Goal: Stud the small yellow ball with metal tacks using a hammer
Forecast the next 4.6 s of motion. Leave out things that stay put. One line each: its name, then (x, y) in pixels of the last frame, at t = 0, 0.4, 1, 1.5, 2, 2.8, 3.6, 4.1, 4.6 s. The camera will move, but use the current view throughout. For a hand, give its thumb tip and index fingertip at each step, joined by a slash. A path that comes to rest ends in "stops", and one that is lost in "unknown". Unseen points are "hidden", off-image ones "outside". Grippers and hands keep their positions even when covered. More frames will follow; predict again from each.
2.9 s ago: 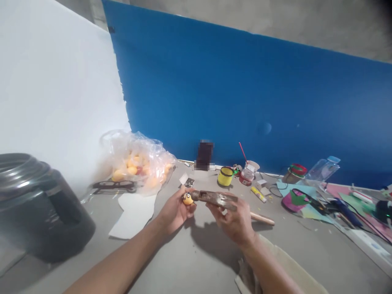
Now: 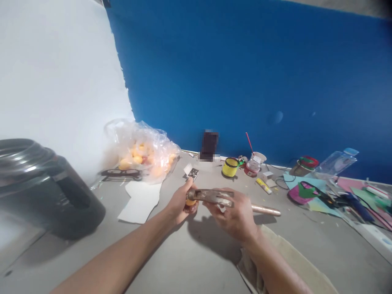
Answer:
claw hammer with wooden handle: (233, 204) (232, 203) (238, 199) (237, 199) (234, 204) (253, 202) (255, 201) (254, 205) (253, 209)
small yellow ball studded with tacks: (190, 198) (189, 198) (187, 198) (191, 199) (189, 200) (187, 195) (195, 188) (200, 188) (199, 189)
left hand: (192, 175)/(194, 194) (189, 174)/(193, 191) (189, 173)/(191, 191) (191, 175)/(194, 190) (190, 176)/(189, 191) (185, 177)/(191, 188) (203, 190)/(202, 185) (206, 193)/(206, 184) (204, 196)/(204, 184)
right hand: (208, 200)/(207, 196) (209, 198)/(209, 195) (215, 192)/(213, 188) (213, 194)/(211, 191) (208, 199)/(207, 195) (222, 190)/(223, 187) (225, 194)/(224, 191) (226, 195)/(224, 192) (225, 197)/(225, 195)

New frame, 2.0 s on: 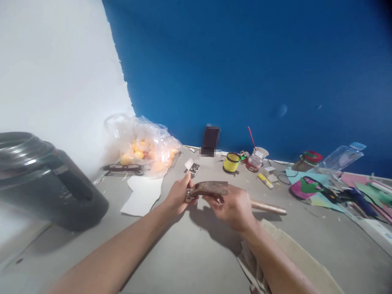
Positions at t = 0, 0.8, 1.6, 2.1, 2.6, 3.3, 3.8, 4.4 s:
claw hammer with wooden handle: (235, 198) (255, 197) (256, 195) (256, 200) (255, 203) (253, 207) (257, 208) (253, 206)
small yellow ball studded with tacks: (190, 194) (189, 189) (196, 183) (201, 182) (200, 184) (203, 178) (206, 183) (199, 181)
left hand: (191, 171)/(191, 185) (187, 171)/(192, 183) (204, 185)/(203, 180) (207, 188)/(208, 179) (206, 190)/(206, 179) (199, 193)/(205, 171) (210, 187)/(212, 182) (199, 177)/(204, 177)
right hand: (209, 193)/(208, 189) (224, 184)/(224, 181) (226, 189)/(226, 185) (227, 190)/(225, 186) (226, 192)/(227, 190) (222, 199)/(223, 195) stops

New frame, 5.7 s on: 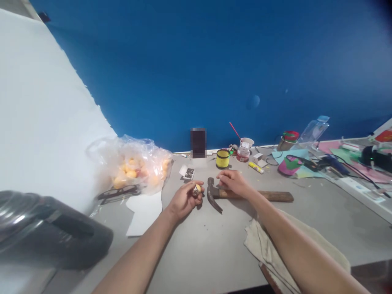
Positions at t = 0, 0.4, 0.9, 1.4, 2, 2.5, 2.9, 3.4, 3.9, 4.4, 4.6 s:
small metal tack: hidden hidden hidden hidden (188, 162) (207, 178) (209, 176) (209, 178) (208, 179) hidden hidden
left hand: (198, 182)/(202, 183) (199, 183)/(203, 186) (201, 183)/(203, 190) (200, 183)/(202, 190) (199, 183)/(203, 187) (199, 182)/(203, 184) (205, 192)/(202, 180) (205, 187)/(204, 181) (197, 178)/(204, 186) (206, 195)/(207, 180) (206, 187)/(206, 185)
right hand: (220, 177)/(217, 180) (199, 164)/(199, 169) (189, 173)/(190, 172) (192, 172)/(191, 172) (190, 164)/(187, 166) (207, 177)/(208, 178) (210, 174)/(210, 178) (208, 176)/(210, 181) (208, 178)/(209, 180) (209, 188)/(210, 184) (210, 188)/(211, 184)

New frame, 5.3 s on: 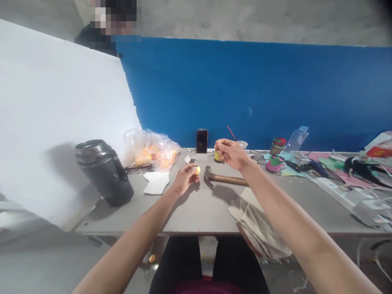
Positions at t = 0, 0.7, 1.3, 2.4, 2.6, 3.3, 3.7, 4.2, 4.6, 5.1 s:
left hand: (197, 167)/(197, 165) (204, 170)/(201, 166) (203, 173)/(202, 168) (202, 174)/(202, 167) (202, 173)/(202, 167) (203, 175)/(202, 167) stops
right hand: (215, 144)/(215, 144) (204, 168)/(206, 170) (205, 171)/(207, 172) (206, 172)/(208, 172) (206, 171)/(208, 171) (205, 172)/(208, 173) (204, 172)/(207, 173) (204, 173)/(206, 174) stops

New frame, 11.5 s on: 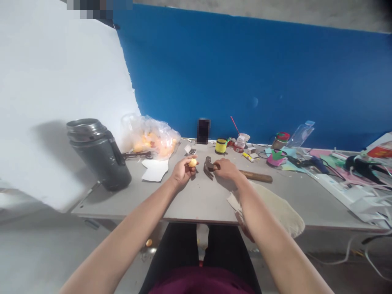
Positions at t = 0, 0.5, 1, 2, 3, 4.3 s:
claw hammer with wooden handle: (238, 173) (236, 168) (225, 165) (223, 163) (229, 166) (236, 174)
left hand: (193, 161)/(196, 157) (198, 167)/(197, 159) (198, 171)/(199, 165) (202, 173)/(201, 165) (201, 170)/(199, 162) (183, 151)/(190, 155)
right hand: (215, 169)/(215, 168) (211, 164)/(215, 159) (206, 161)/(211, 159) (207, 165)/(213, 163) (207, 161)/(214, 161) (210, 164)/(211, 163)

